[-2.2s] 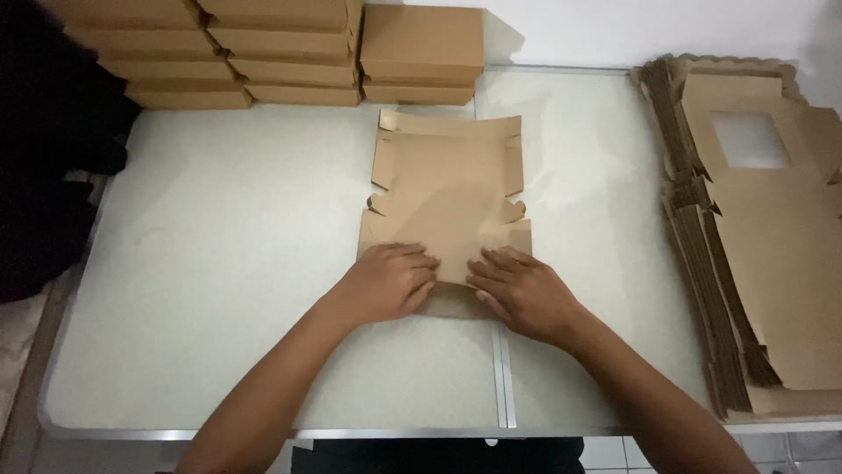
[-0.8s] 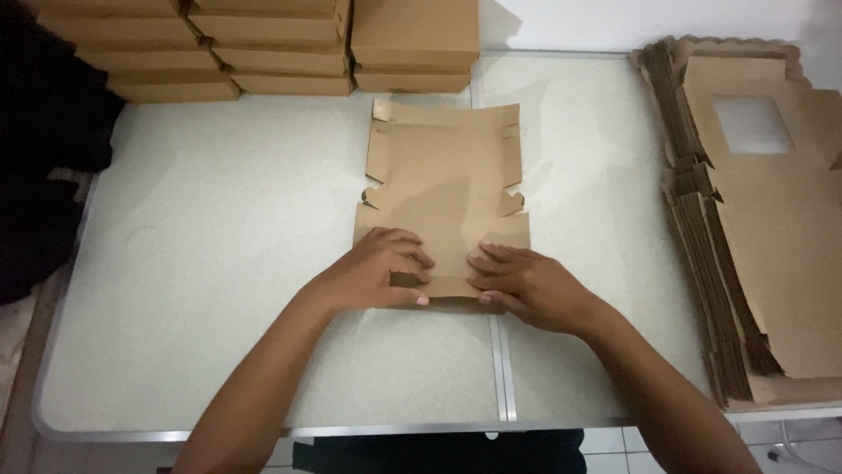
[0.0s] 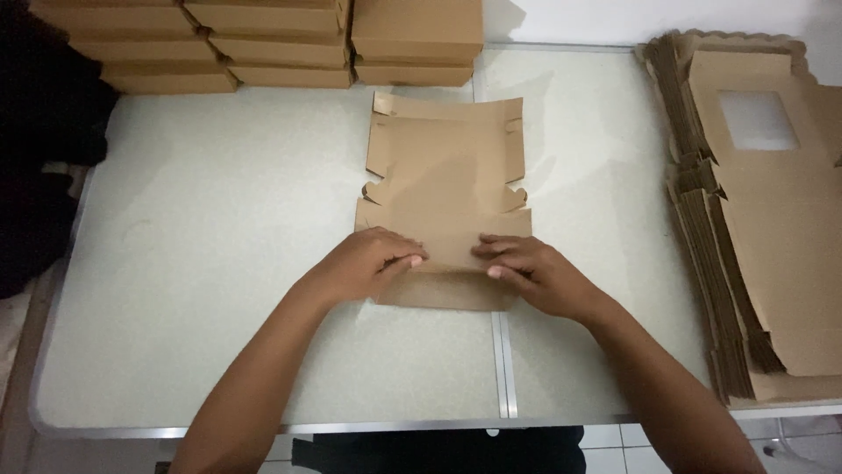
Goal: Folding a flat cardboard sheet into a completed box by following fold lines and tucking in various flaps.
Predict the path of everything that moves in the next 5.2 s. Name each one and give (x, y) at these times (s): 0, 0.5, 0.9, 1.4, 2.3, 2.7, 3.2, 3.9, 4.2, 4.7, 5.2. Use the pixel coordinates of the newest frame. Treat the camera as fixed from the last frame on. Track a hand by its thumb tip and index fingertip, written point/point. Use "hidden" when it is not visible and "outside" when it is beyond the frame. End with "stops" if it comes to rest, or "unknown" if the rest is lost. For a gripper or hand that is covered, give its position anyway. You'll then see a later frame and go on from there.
left hand: (421, 262)/(428, 263) (414, 264)/(422, 264) (414, 295)/(424, 281) (414, 289)/(424, 279) (406, 256)/(423, 255) (389, 256)/(399, 241) (383, 261)/(374, 240) (417, 256)/(395, 216) (392, 257)/(373, 216) (386, 262)/(391, 222) (463, 274)/(459, 263)
right hand: (486, 267)/(474, 267) (491, 262)/(478, 265) (484, 291)/(477, 283) (474, 298)/(472, 287) (482, 262)/(477, 237) (492, 263)/(488, 227) (493, 266)/(501, 209) (444, 266)/(452, 218) (484, 273)/(499, 232) (501, 278)/(516, 241) (498, 266)/(499, 259)

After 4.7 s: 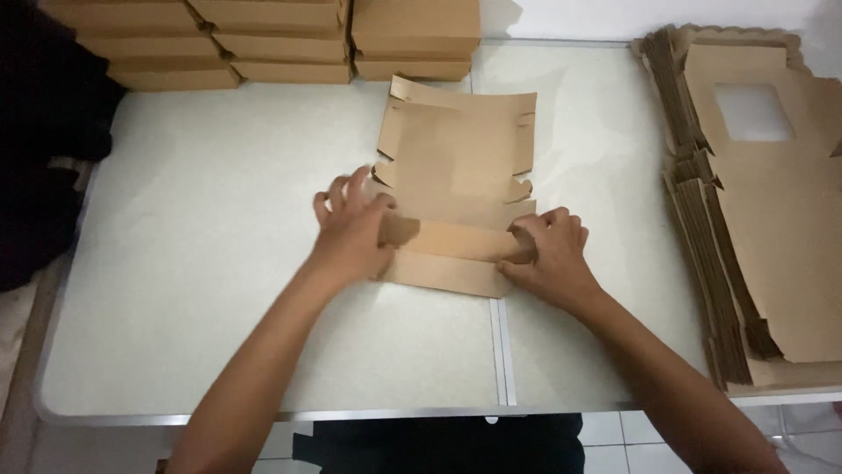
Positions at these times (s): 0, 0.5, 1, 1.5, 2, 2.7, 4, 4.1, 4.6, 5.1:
brown die-cut cardboard box blank: (453, 182) (451, 189) (498, 206) (500, 193) (494, 192) (490, 189) (492, 182) (490, 181) (455, 152) (427, 183)
left hand: (386, 251)/(391, 212) (461, 262)/(458, 251) (432, 246)/(432, 249) (442, 261)/(437, 265) (438, 260)/(428, 218) (412, 259)/(419, 227) (440, 249)/(435, 215) (437, 251)/(433, 222) (373, 211)/(375, 195) (446, 254)/(440, 237)
right hand: (500, 268)/(515, 232) (496, 254)/(497, 246) (509, 258)/(506, 265) (480, 258)/(483, 257) (458, 260)/(476, 220) (498, 276)/(493, 229) (525, 255)/(525, 214) (523, 275)/(523, 219) (542, 220)/(537, 215) (482, 258)/(478, 253)

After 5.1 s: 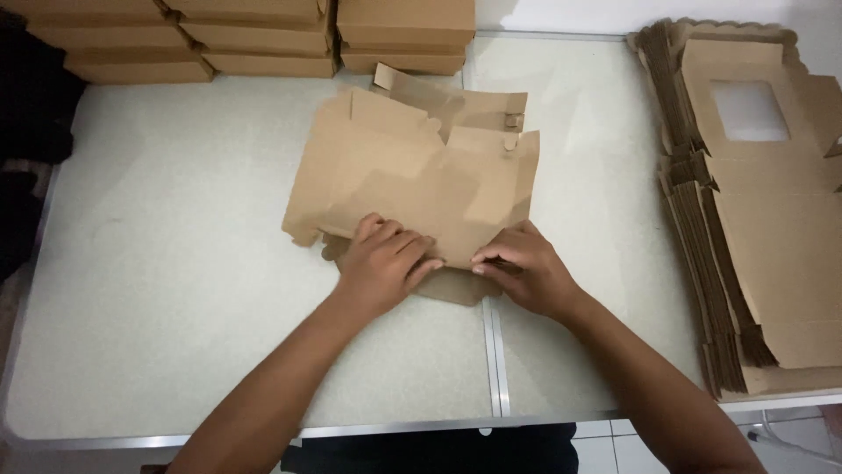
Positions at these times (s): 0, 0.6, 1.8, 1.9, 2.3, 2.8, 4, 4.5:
brown die-cut cardboard box blank: (418, 187) (416, 186) (409, 185) (409, 185) (407, 185) (421, 198) (501, 223) (511, 201)
left hand: (439, 262)/(432, 244) (444, 259)/(440, 223) (436, 259)/(431, 242) (435, 263)/(429, 254) (432, 264)/(429, 267) (431, 248)/(408, 214) (388, 228)/(337, 171) (438, 281)/(432, 238)
right hand: (477, 265)/(472, 261) (477, 267)/(483, 238) (522, 275)/(522, 208) (521, 275)/(519, 205) (516, 228)/(511, 227) (476, 291)/(476, 293) (532, 272)/(543, 287) (494, 250)/(480, 236)

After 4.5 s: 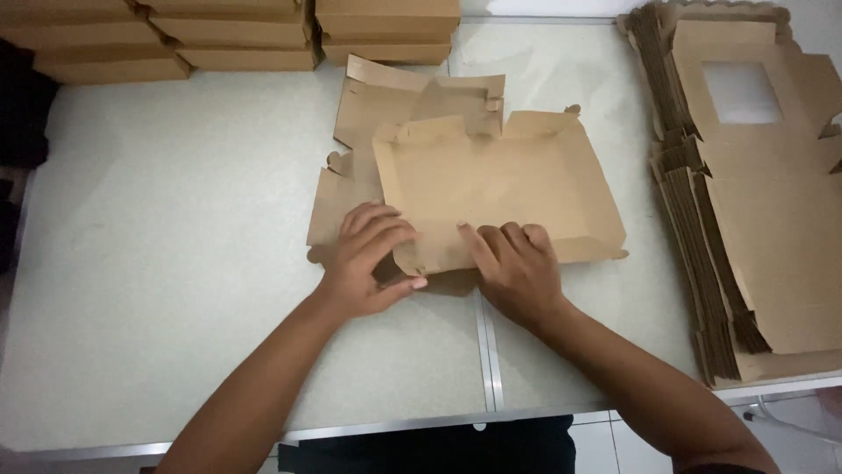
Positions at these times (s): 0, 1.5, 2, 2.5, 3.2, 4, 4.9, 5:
brown die-cut cardboard box blank: (497, 192) (496, 187) (492, 190) (489, 175) (459, 188) (459, 183) (440, 197) (440, 197)
left hand: (425, 277)/(418, 233) (385, 256)/(389, 216) (381, 259)/(385, 222) (403, 239)/(394, 240) (397, 239)/(377, 225) (408, 244)/(390, 235) (429, 254)/(411, 226) (429, 255)/(409, 229)
right hand: (483, 243)/(468, 229) (447, 250)/(453, 221) (483, 258)/(478, 223) (501, 236)/(502, 233) (446, 252)/(456, 214) (505, 258)/(493, 249) (457, 260)/(481, 230) (464, 259)/(484, 229)

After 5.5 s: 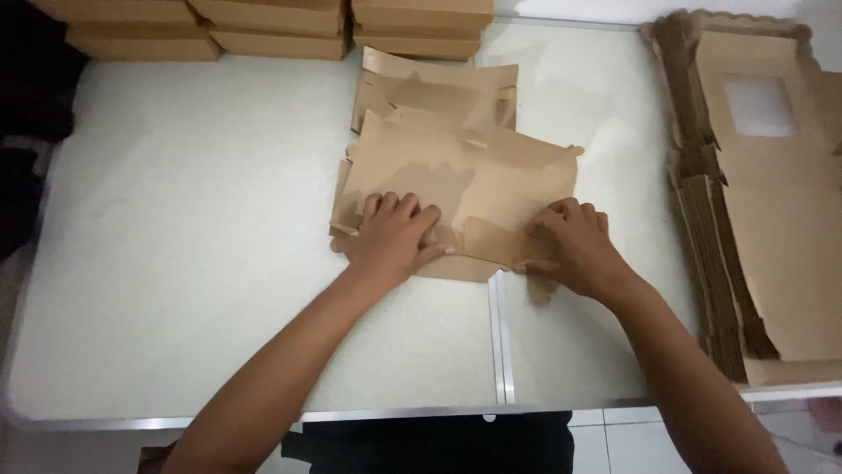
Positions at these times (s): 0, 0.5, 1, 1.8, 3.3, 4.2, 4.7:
brown die-cut cardboard box blank: (460, 191) (465, 191) (459, 182) (461, 171) (455, 162) (444, 148) (446, 150)
left hand: (445, 250)/(433, 226) (450, 258)/(451, 220) (441, 248)/(445, 225) (416, 229)/(421, 233) (418, 243)/(411, 235) (421, 231)/(410, 200) (399, 235)/(406, 204)
right hand: (526, 271)/(531, 236) (535, 304)/(537, 242) (544, 259)/(551, 219) (562, 222)/(552, 198) (502, 251)/(513, 247) (473, 227)/(483, 198) (516, 229)/(528, 202)

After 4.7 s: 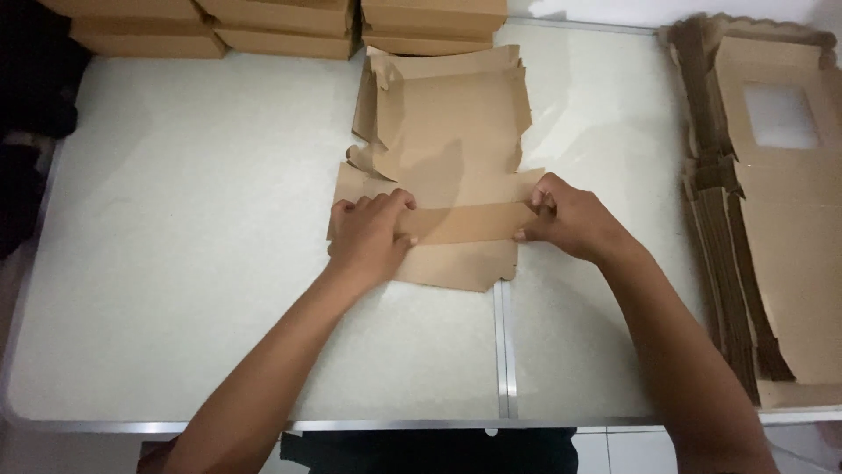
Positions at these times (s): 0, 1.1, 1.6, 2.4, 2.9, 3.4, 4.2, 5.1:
brown die-cut cardboard box blank: (454, 158) (458, 166) (495, 190) (461, 210) (502, 223) (467, 211) (484, 183) (494, 224)
left hand: (404, 243)/(411, 211) (417, 241)/(419, 241) (433, 254)/(428, 260) (439, 265)/(439, 270) (409, 275)/(409, 261) (371, 262)/(354, 201) (380, 227)/(314, 169) (381, 339)/(391, 255)
right hand: (523, 240)/(536, 213) (516, 235)/(541, 219) (551, 193)/(560, 197) (489, 277)/(492, 280) (563, 239)/(650, 158) (556, 238)/(628, 185) (596, 195)/(628, 160) (524, 273)/(579, 231)

